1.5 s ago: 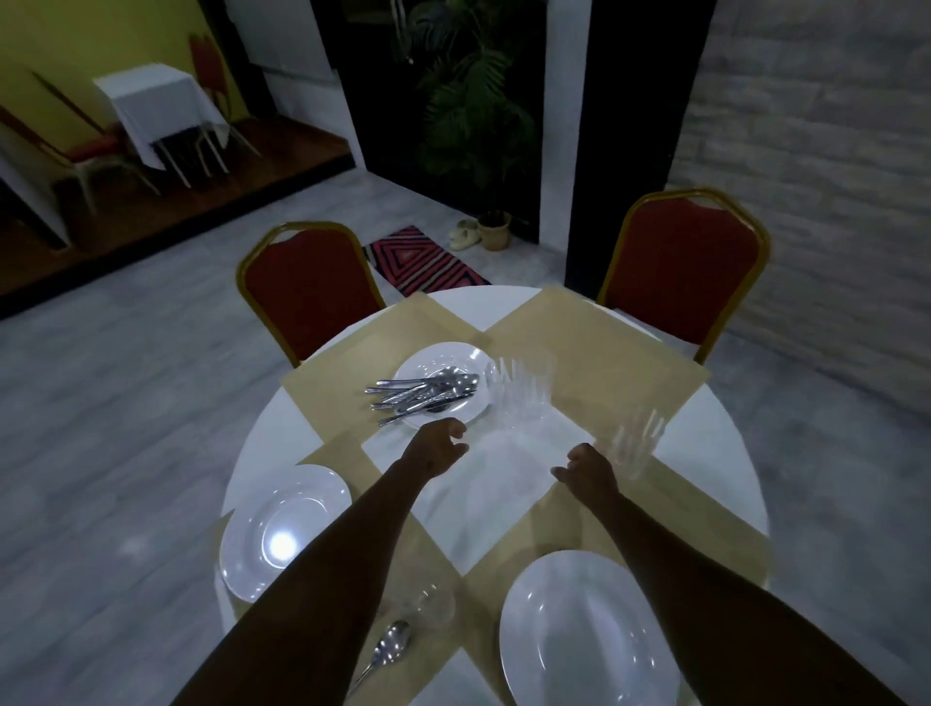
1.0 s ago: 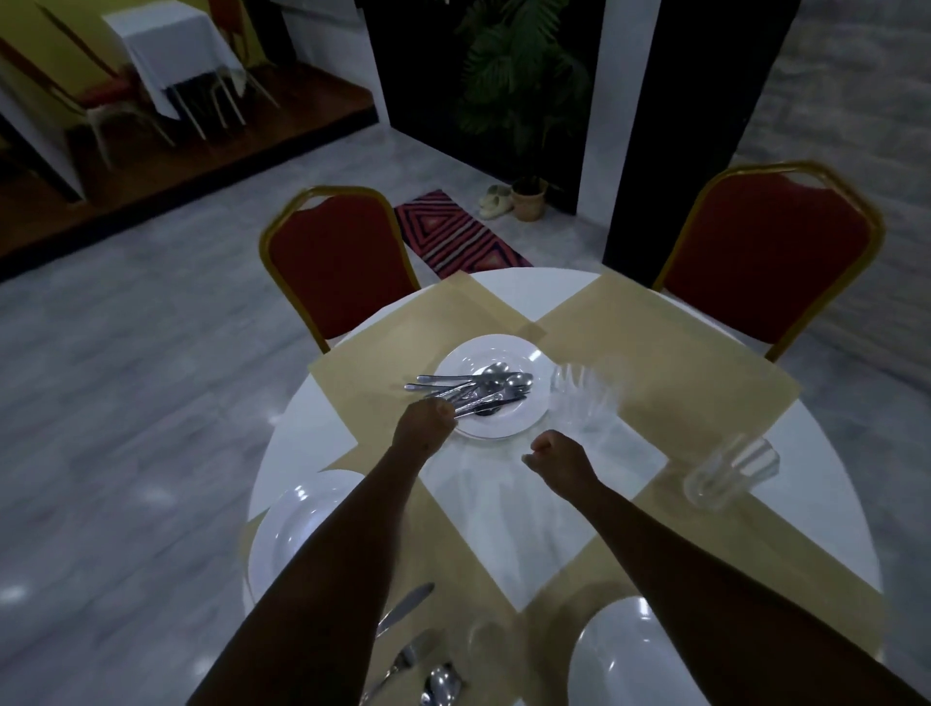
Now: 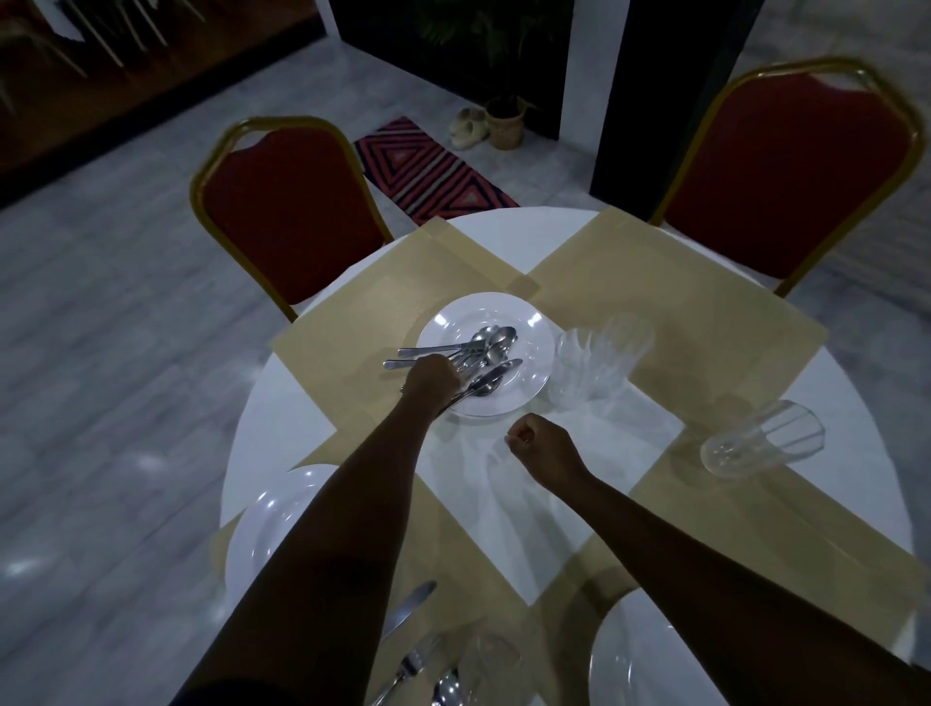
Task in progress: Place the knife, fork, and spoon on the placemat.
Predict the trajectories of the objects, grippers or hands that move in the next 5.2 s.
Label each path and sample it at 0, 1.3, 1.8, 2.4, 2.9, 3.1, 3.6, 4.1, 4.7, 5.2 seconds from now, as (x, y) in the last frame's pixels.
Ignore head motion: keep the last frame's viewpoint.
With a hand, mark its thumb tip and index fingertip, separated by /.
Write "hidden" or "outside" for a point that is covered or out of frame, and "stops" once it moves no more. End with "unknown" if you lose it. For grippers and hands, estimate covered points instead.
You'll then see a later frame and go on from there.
silver table knife: (484, 380) (466, 400) (576, 469) (797, 606) (799, 637) (796, 634) (774, 620) hidden hidden (818, 642)
silver fork: hidden (414, 367) (481, 395) (647, 470) (697, 553) (690, 567) (682, 583) (734, 592) (783, 589) (784, 576)
silver spoon: hidden (419, 354) (481, 382) (637, 450) (688, 529) (682, 545) (677, 563) (735, 563) (717, 562) (675, 554)
left hand: (448, 371)/(449, 377) (401, 397)/(406, 402) (469, 439)/(464, 449) (611, 516)/(626, 525) (672, 584)/(689, 598) (662, 601)/(682, 622) (653, 616)/(672, 631) (707, 624)/(717, 631) (700, 619)/(707, 615) (661, 607)/(670, 609)
right hand: (510, 437)/(514, 443) (434, 427)/(433, 425) (582, 523)/(586, 525) (847, 654)/(851, 667) (865, 692)/(850, 680) (830, 682)/(829, 664) (824, 657)/(809, 647) (735, 602)/(742, 611) (777, 585)/(774, 583) (793, 589)/(783, 576)

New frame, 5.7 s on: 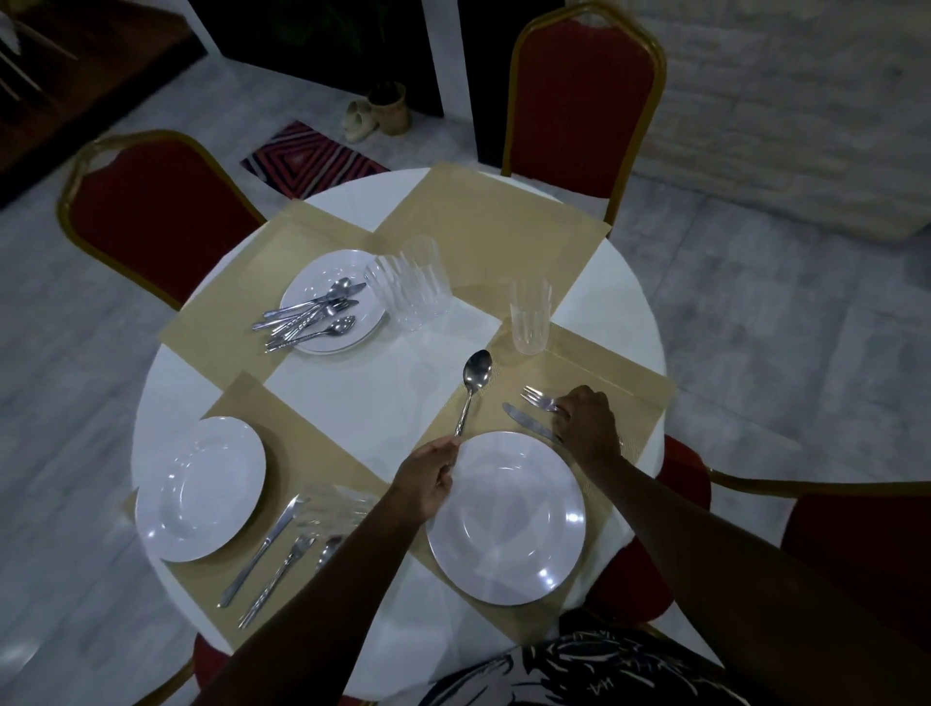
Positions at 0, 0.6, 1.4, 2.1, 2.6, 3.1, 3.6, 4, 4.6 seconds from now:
silver table knife: (543, 432) (543, 432) (543, 432) (543, 432) (543, 432) (558, 436) (559, 436) (565, 441) (565, 441)
silver spoon: (467, 400) (524, 376) (571, 377) (576, 379) (585, 384) stops
left hand: (456, 445)/(462, 446) (517, 444)/(524, 438) (487, 438)/(489, 434) (510, 401)/(518, 394) (500, 405)/(527, 388) (487, 426)/(498, 412) (488, 422)/(507, 396) (506, 403)/(523, 385) (543, 400)/(541, 371)
right hand: (557, 410)/(560, 416) (527, 403)/(520, 405) (591, 379)/(589, 380) (602, 394)/(600, 393) (604, 457)/(583, 421) (591, 497)/(594, 471) (588, 498)/(594, 455) (585, 476)/(595, 443) (589, 443)/(610, 411)

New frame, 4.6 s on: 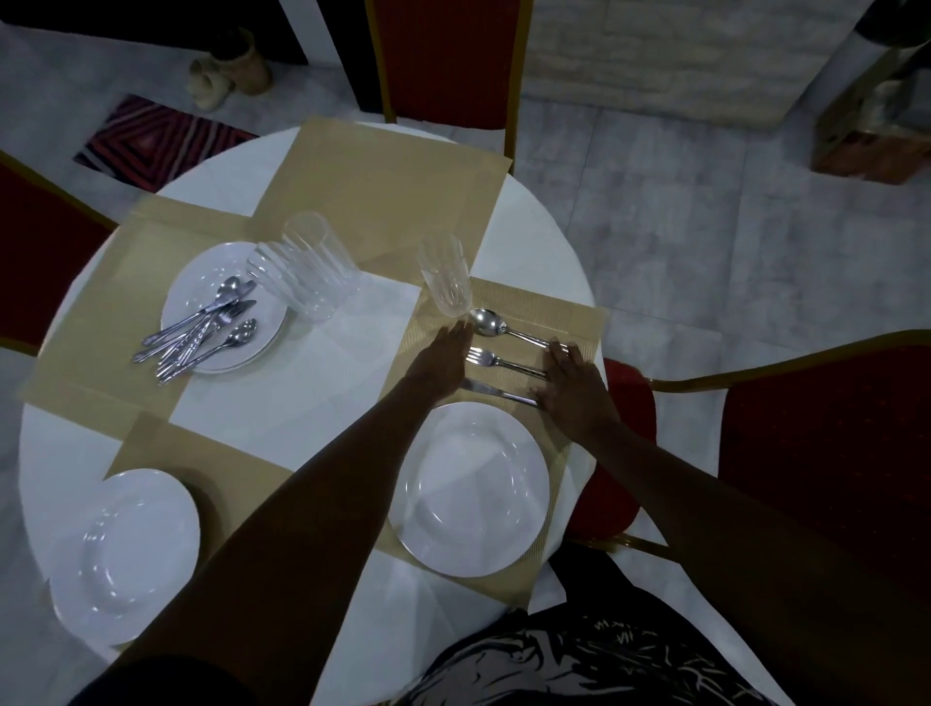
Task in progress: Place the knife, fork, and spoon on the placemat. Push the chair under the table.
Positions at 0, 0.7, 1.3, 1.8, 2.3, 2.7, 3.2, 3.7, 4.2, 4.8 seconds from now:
left hand: (481, 361)/(472, 330) (467, 368)/(474, 320) (458, 345)/(459, 320) (440, 358)/(424, 336) (424, 430)/(394, 406) (485, 500)/(449, 466) (638, 515)/(590, 471) (774, 358)/(710, 333) (827, 205)/(765, 200) (737, 55)/(687, 66)
right hand: (535, 392)/(548, 354) (550, 381)/(553, 349) (547, 378)/(553, 346) (537, 355)/(545, 332) (525, 371)/(531, 342) (594, 442)/(598, 390) (826, 456)/(829, 385) outside outside outside

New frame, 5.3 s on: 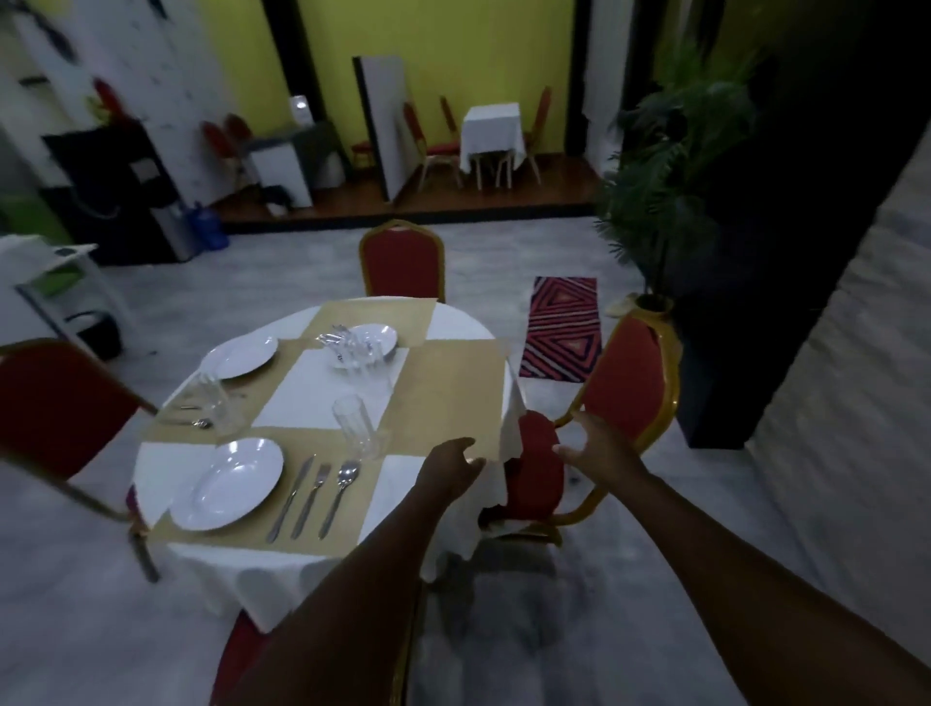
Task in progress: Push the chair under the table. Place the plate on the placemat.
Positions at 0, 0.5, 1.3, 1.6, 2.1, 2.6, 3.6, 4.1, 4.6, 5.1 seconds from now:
white plate holding cutlery: (361, 346) (361, 346) (361, 346) (361, 346) (361, 346) (361, 350) (295, 385) (297, 395) (299, 401) (298, 393)
left hand: (482, 462)/(470, 442) (429, 406)/(416, 397) (394, 328)/(393, 328) (327, 301)/(329, 301) (325, 360)/(324, 362) (331, 365)/(325, 364) (273, 410)/(271, 408) (278, 423)/(275, 417) (278, 418)/(269, 422) (315, 353)/(308, 357)
right hand: (552, 446)/(571, 411) (461, 379)/(470, 353) (422, 332)/(424, 328) (400, 314)/(401, 315) (392, 338)/(395, 333) (388, 338)/(395, 340) (328, 358)/(334, 361) (326, 365)/(334, 357) (332, 353)/(336, 351) (374, 328)/(378, 322)

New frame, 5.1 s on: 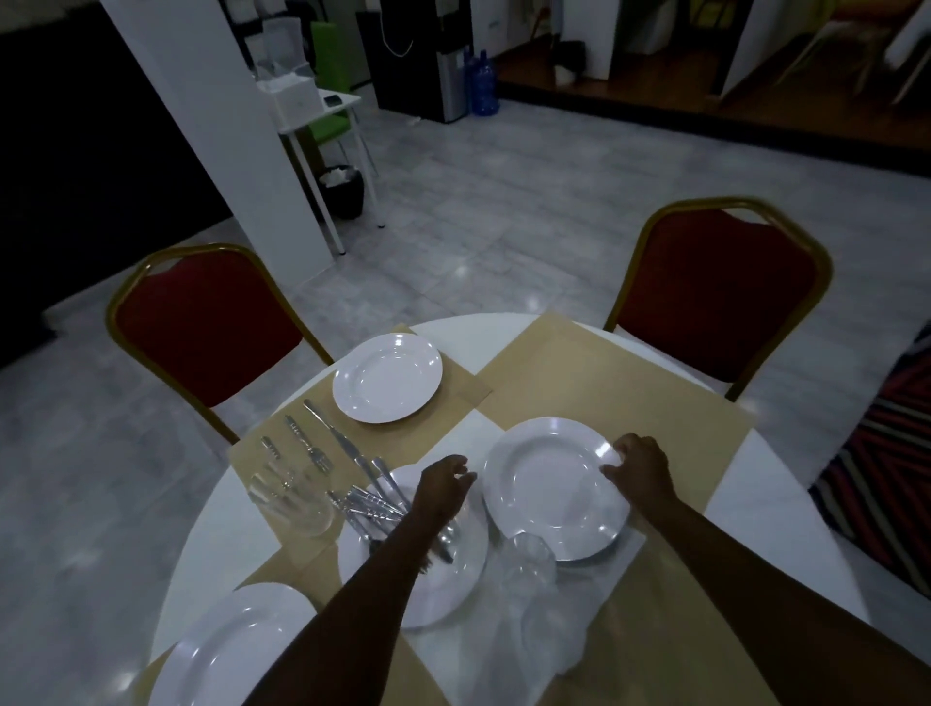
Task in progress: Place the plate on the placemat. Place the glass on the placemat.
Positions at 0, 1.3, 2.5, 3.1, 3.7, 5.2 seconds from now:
white plate: (556, 488) (669, 541) outside outside outside outside
left hand: (473, 475)/(463, 464) (581, 583)/(588, 559) outside outside outside outside/(556, 669)
right hand: (601, 470)/(616, 454) (807, 580)/(790, 566) outside outside outside (551, 675)/(569, 606)

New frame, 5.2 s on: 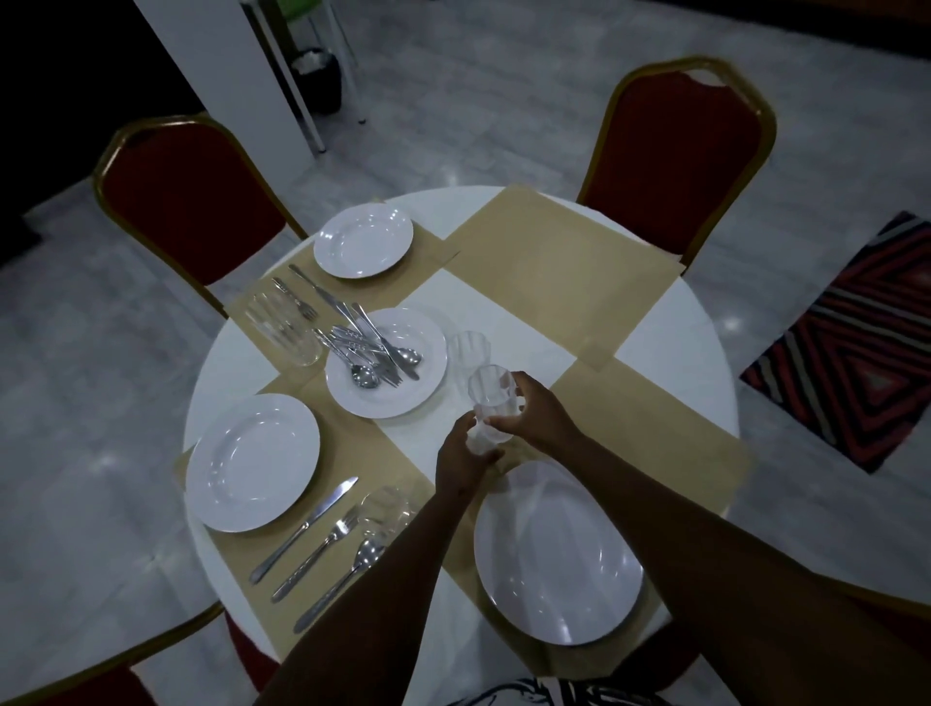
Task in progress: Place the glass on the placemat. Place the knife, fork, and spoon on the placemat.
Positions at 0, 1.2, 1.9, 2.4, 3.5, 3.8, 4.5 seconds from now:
clear ribbed drinking glass: (492, 408) (610, 359) stops
silver table knife: hidden hidden hidden hidden (363, 325) (368, 325) (390, 317)
left hand: (501, 448)/(488, 426) (570, 423)/(535, 383) (553, 427)/(523, 388) (440, 383)/(415, 346) (319, 360)/(322, 357) (334, 345)/(337, 343) (335, 348)/(333, 351)
right hand: (480, 418)/(500, 383) (598, 369)/(624, 344) (591, 410)/(621, 397) (510, 384)/(527, 357) (369, 337)/(368, 335) (369, 335)/(374, 330) (388, 316)/(382, 316)

